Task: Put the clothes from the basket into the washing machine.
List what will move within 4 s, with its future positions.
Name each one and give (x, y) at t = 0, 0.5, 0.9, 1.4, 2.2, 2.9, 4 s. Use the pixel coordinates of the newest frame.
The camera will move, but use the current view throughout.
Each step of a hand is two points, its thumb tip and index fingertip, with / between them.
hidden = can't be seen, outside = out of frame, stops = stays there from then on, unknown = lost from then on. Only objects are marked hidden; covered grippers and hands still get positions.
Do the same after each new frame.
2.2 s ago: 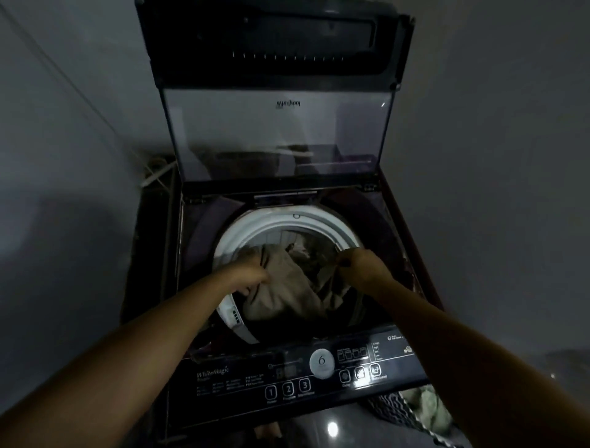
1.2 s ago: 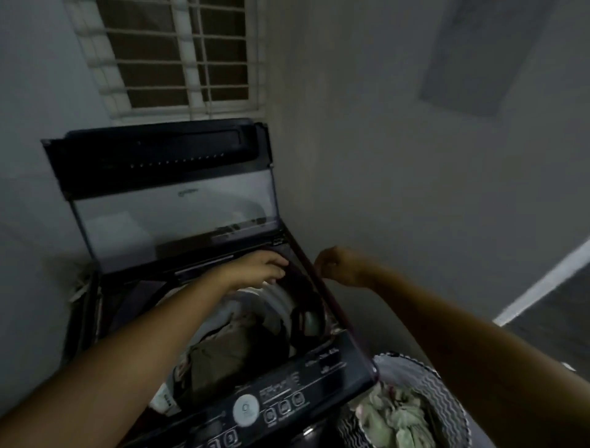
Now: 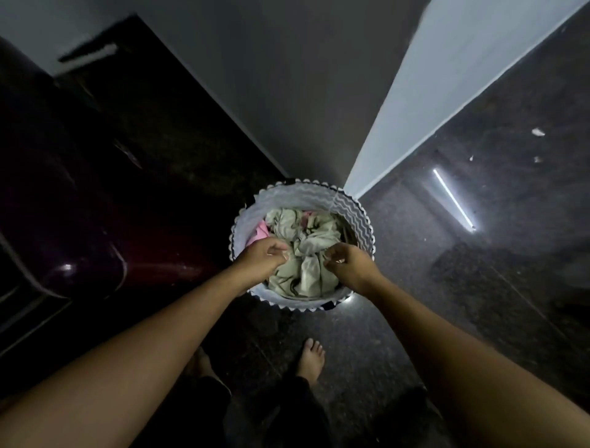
pale green patterned sheet: (304, 254) (297, 252) (298, 271) (295, 245) (295, 235) hidden hidden
left hand: (286, 259)/(291, 250) (291, 268)/(292, 260) (282, 264)/(279, 252) (285, 264)/(280, 239) (274, 221)/(280, 186) unknown
right hand: (323, 264)/(326, 260) (310, 255)/(323, 218) (310, 263)/(311, 256) (311, 250)/(309, 255) (335, 254)/(352, 196) outside unknown

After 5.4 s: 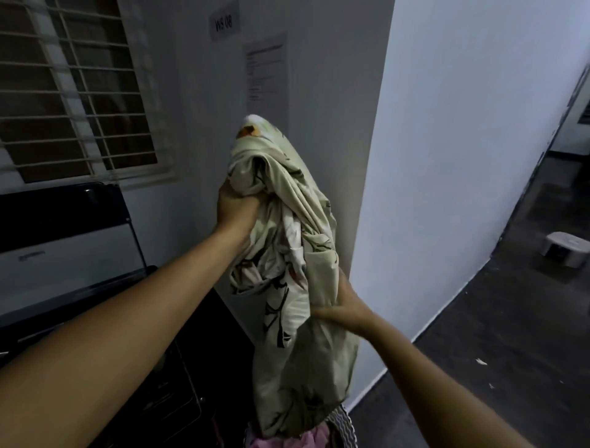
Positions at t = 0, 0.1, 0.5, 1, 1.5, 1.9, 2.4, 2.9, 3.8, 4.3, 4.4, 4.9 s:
pale green patterned sheet: (290, 263) (291, 259) (279, 234) (266, 254) (110, 212) outside outside (27, 367) (84, 411) (78, 415) (77, 416) (71, 422)
left hand: (270, 184)/(261, 175) (271, 178)/(264, 170) (247, 177)/(240, 170) (227, 233)/(219, 226) (94, 205)/(86, 199) outside outside (16, 367)/(12, 359) outside/(74, 390) unknown
right hand: (302, 313)/(323, 258) (295, 317)/(319, 264) (313, 281)/(314, 263) (318, 234)/(316, 224) (200, 147)/(194, 149) (16, 160)/(3, 168) (36, 262)/(15, 260) (122, 324)/(139, 312) (104, 425)/(120, 406) unknown

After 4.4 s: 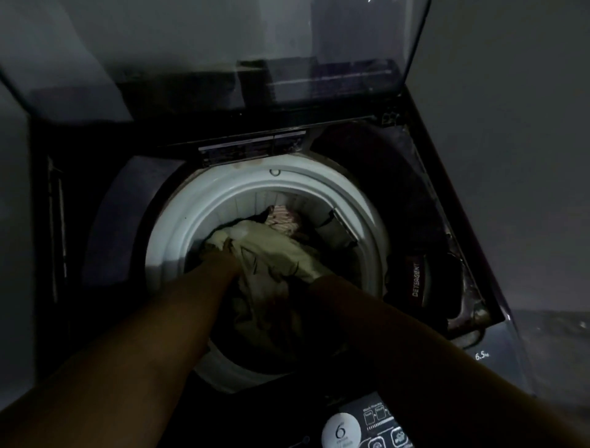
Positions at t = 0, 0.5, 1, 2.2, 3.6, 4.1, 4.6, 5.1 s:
pale green patterned sheet: (281, 279) (284, 293) (385, 349) stops
pink satin cloth: (438, 340) (438, 340) (438, 340) (415, 332) outside outside hidden hidden

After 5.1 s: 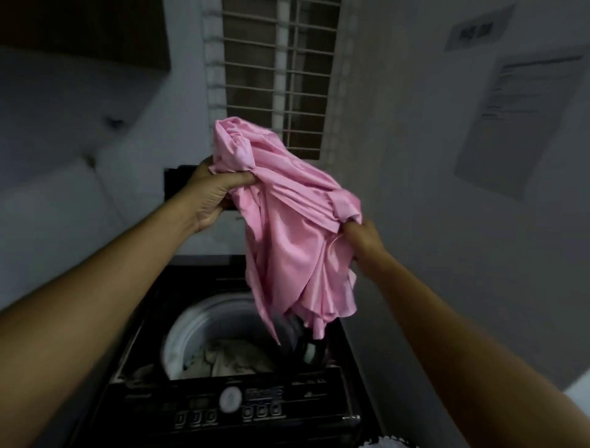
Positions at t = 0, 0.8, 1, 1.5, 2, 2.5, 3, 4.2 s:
pink satin cloth: (290, 226) (233, 322) (229, 331) (234, 337) (242, 348) stops
left hand: (259, 180)/(253, 159) (211, 315)/(218, 291) (207, 314)/(213, 292) (222, 364)/(236, 326) (249, 342)/(241, 334) (248, 336)/(249, 339) (275, 297)/(281, 296) outside
right hand: (344, 223)/(338, 228) (267, 304)/(266, 301) (267, 302)/(271, 297) (230, 355)/(243, 322) (239, 358)/(256, 334) (243, 357)/(257, 347) (282, 314)/(284, 306) outside

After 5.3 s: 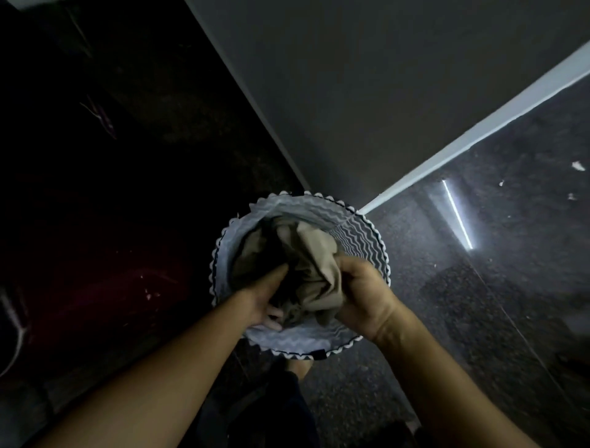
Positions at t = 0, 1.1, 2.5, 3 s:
large khaki cloth: (295, 268) (311, 318) hidden hidden
left hand: (293, 265)/(297, 285) (241, 309)/(272, 262) unknown
right hand: (318, 272)/(300, 264) (392, 333)/(370, 321) unknown

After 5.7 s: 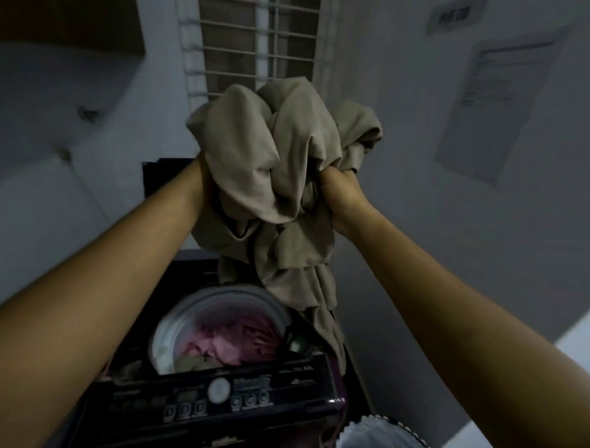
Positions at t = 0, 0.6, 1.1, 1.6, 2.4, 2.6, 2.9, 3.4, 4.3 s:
large khaki cloth: (281, 185) (212, 277) (230, 323) (211, 322) (220, 332) (222, 338) (223, 334) (225, 327) (225, 327)
right hand: (311, 157)/(311, 149) (217, 264)/(225, 257) (282, 316)/(286, 311) (215, 299)/(216, 300) (235, 360)/(244, 341) (242, 369)/(247, 365) unknown

